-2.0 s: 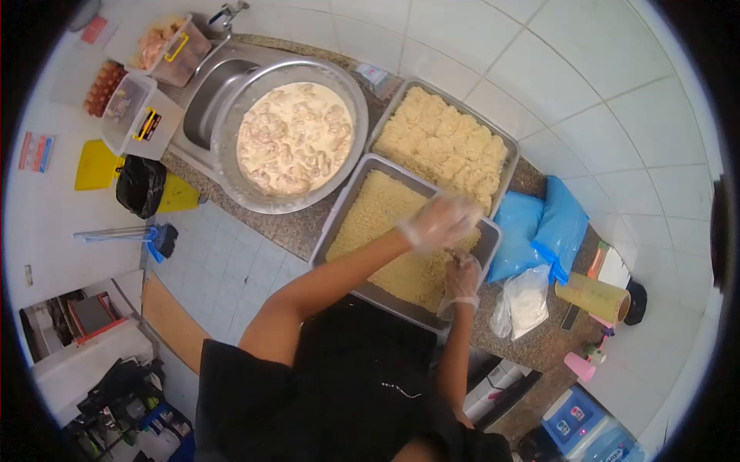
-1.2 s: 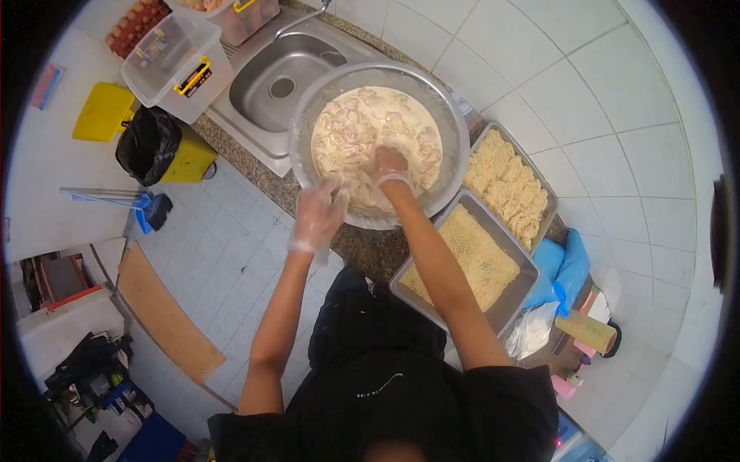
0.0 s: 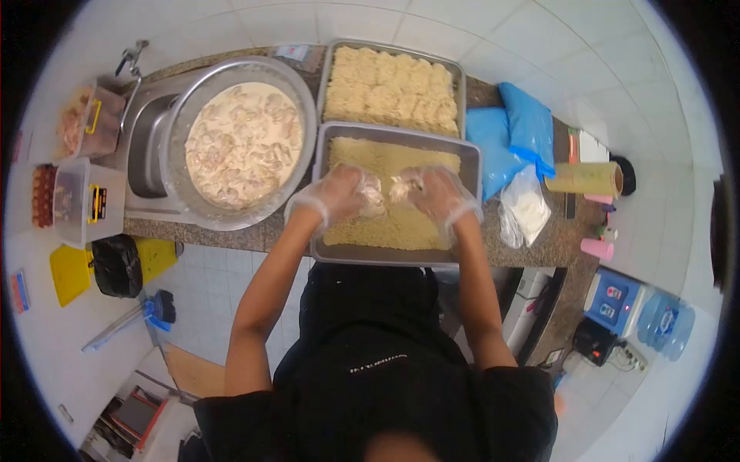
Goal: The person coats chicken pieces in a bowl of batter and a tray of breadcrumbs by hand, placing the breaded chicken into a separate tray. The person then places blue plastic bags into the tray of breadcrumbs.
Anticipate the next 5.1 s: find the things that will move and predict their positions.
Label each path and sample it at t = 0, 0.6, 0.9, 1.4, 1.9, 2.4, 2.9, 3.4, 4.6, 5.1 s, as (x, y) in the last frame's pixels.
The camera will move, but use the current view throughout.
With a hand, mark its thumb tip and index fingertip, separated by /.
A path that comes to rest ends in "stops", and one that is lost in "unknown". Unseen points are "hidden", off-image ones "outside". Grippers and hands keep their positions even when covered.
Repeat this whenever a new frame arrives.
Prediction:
chicken piece: (370, 194) (379, 185) (381, 174) (374, 179) (382, 183) (382, 175) (373, 190) (374, 179) (345, 179) (358, 161)
chicken piece: (402, 187) (408, 186) (405, 174) (412, 176) (424, 178) (422, 177) (409, 188) (430, 184) (367, 168) (400, 204)
left hand: (355, 193)/(364, 183) (387, 227)/(370, 217) (394, 186)/(389, 167) (382, 197)/(381, 179) (388, 210)/(394, 187) (396, 197)/(385, 183) (382, 200)/(381, 177) (373, 193)/(377, 167) (350, 193)/(338, 176) (364, 170)/(365, 158)
right hand: (410, 194)/(407, 176) (404, 232)/(409, 224) (403, 184)/(409, 168) (407, 191)/(404, 170) (423, 214)/(426, 194) (414, 193)/(425, 179) (400, 191)/(405, 170) (432, 198)/(433, 178) (364, 187)/(360, 175) (413, 216)/(406, 188)

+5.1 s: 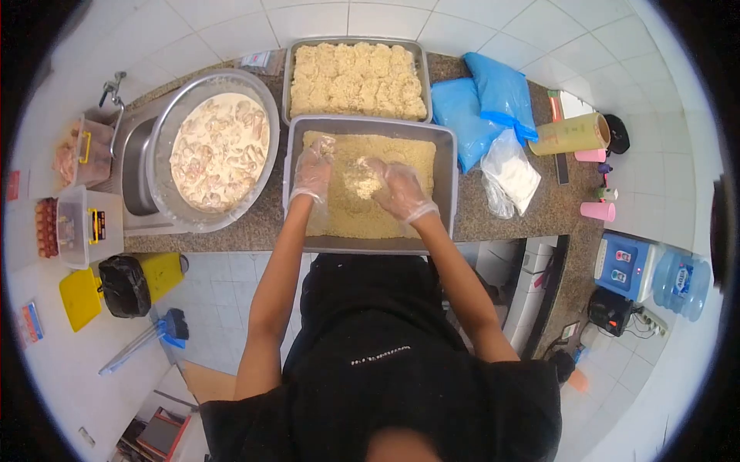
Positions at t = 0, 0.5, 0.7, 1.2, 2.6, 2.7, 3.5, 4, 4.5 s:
chicken piece: (324, 148) (321, 161) (318, 168) (324, 175) (366, 159) (366, 159) (370, 165) (385, 154) (323, 48)
chicken piece: (365, 181) (355, 78) (314, 54) (307, 55) hidden hidden hidden hidden hidden
left hand: (330, 156)/(331, 144) (325, 166)/(324, 158) (322, 174)/(325, 164) (326, 188)/(326, 172) (365, 226)/(365, 209) (361, 199)/(352, 186) (329, 182)/(322, 173) (328, 177)/(326, 168) (330, 176)/(325, 165)
right hand: (380, 191)/(368, 164) (362, 88)/(350, 68) (321, 59)/(314, 43) (303, 52)/(309, 43) (386, 227)/(378, 209) (379, 190)/(383, 179) (377, 175)/(373, 157) (395, 164)/(388, 139) (329, 53)/(324, 41)

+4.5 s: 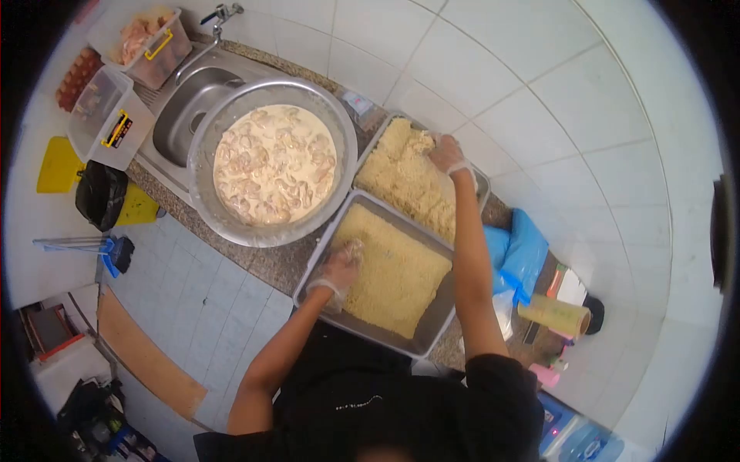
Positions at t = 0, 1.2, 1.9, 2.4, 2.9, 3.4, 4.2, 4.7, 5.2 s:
chicken piece: hidden hidden (249, 175) (238, 169) (379, 269) hidden hidden hidden hidden
chicken piece: hidden hidden (294, 180) (321, 177) (399, 285) hidden hidden (394, 273) (394, 273)
chicken piece: hidden hidden hidden hidden hidden hidden (245, 157) (230, 140) (256, 172)
chicken piece: hidden hidden hidden hidden hidden hidden (283, 182) (296, 184) (324, 194)
left hand: (359, 258)/(359, 245) (407, 259)/(412, 246) (250, 185)/(251, 178) (239, 176)/(233, 165) (377, 272)/(381, 263) (294, 218)/(299, 210) (249, 164)/(241, 159) (241, 141)/(237, 132) (262, 189)/(259, 171)
right hand: (424, 152)/(426, 136) (393, 280)/(389, 270) (276, 189)/(285, 183) (304, 192)/(312, 170) (410, 300)/(396, 292) (362, 237)/(360, 221) (295, 191)/(297, 184) (304, 188)/(303, 187) (336, 199)/(331, 177)

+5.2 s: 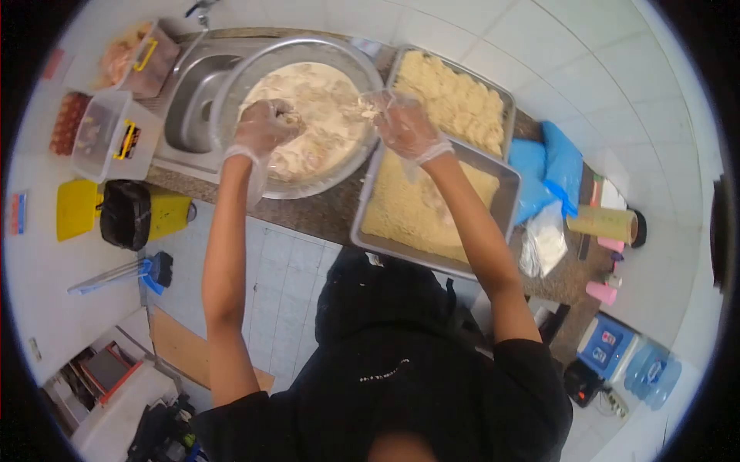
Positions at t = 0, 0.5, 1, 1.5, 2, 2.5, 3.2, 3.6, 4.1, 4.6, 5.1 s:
chicken piece: (436, 202) (436, 202) (436, 202) (437, 191) (442, 189) (441, 183) (441, 186) (434, 191) (435, 191) (443, 186) (441, 193)
chicken piece: (288, 118) (428, 176) (430, 174) (409, 173) (425, 171) (424, 169) (408, 170) (405, 180) (406, 179) (403, 170) (409, 182)
chicken piece: (369, 109) (472, 188) stops
left hand: (298, 130)/(290, 117) (426, 184)/(424, 166) (426, 220)/(422, 211) (414, 188)/(416, 168) (417, 195)/(418, 175) (432, 196)/(424, 188) (414, 180)/(414, 165) (394, 228)/(390, 208) (424, 186)/(420, 168) (399, 178)/(406, 163) (407, 222)/(407, 203)
right hand: (378, 121)/(367, 101) (482, 186)/(478, 178) (446, 217)/(448, 203) (431, 201)/(432, 175) (448, 207)/(447, 200) (435, 200)/(436, 192) (440, 191)/(436, 172) (420, 239)/(423, 237) (425, 179)/(435, 170) (444, 202)/(444, 179) (439, 233)/(440, 225)

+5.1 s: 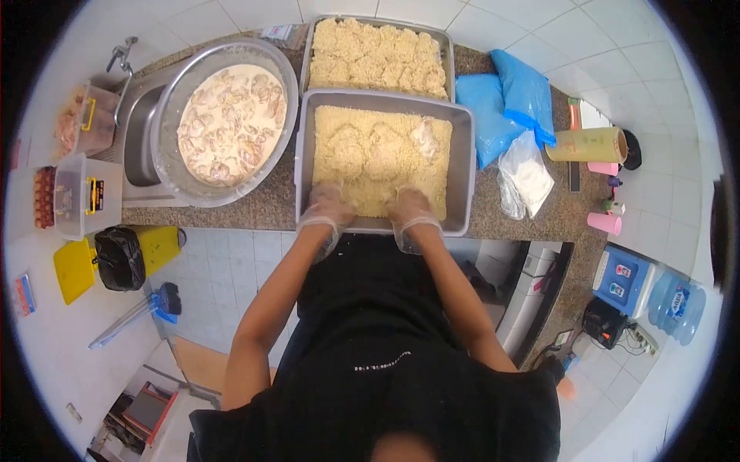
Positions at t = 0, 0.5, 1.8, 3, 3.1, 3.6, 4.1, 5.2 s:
chicken piece: hidden hidden hidden hidden hidden (373, 102) (357, 178) (385, 155)
chicken piece: (384, 152) (383, 148) (405, 131) (395, 31) (394, 34) hidden hidden hidden
chicken piece: (346, 150) (347, 149) (376, 128) (368, 25) (366, 27) hidden hidden hidden
left hand: (354, 192)/(350, 173) (361, 154)/(355, 142) (372, 143)/(369, 119) (371, 43)/(369, 27) (364, 49)/(360, 44) (372, 104)/(374, 94) (357, 200)/(349, 173) (390, 215)/(382, 199)
right hand: (392, 195)/(393, 187) (365, 148)/(374, 138) (411, 144)/(408, 120) (385, 33)/(389, 26) (390, 41)/(390, 38) (382, 92)/(381, 93) (373, 190)/(374, 183) (405, 206)/(401, 192)

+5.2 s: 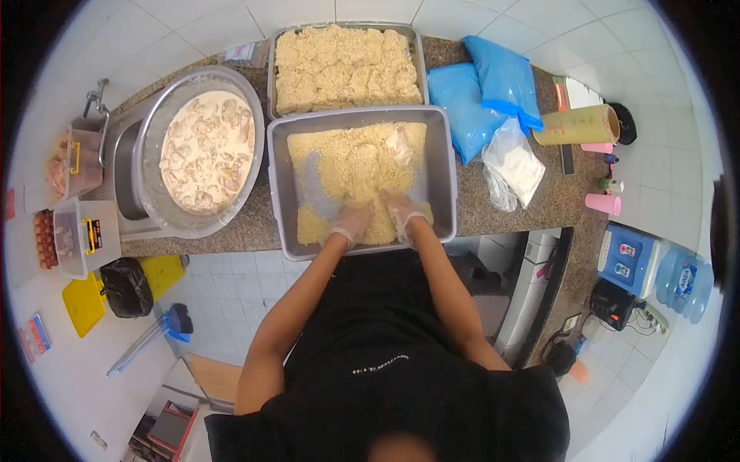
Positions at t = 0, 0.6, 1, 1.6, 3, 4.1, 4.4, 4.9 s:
chicken piece: (364, 162) (343, 166) (334, 174) (332, 166) (336, 161) (337, 156) (338, 165) (328, 155)
chicken piece: (400, 144) (389, 150) (392, 164) (370, 159) (376, 158) (383, 149) (385, 159) (384, 153)
left hand: (373, 224)/(365, 208) (358, 172)/(349, 146) (336, 185)/(326, 166) (359, 218)/(349, 208) (338, 187)/(333, 162) (350, 177)/(347, 156) (337, 188)/(328, 158) (366, 184)/(350, 172)
right hand: (390, 211)/(386, 197) (377, 155)/(381, 136) (401, 179)/(392, 157) (382, 212)/(383, 205) (390, 184)/(383, 165) (375, 165)/(372, 148) (390, 167)/(387, 152) (384, 178)/(389, 165)

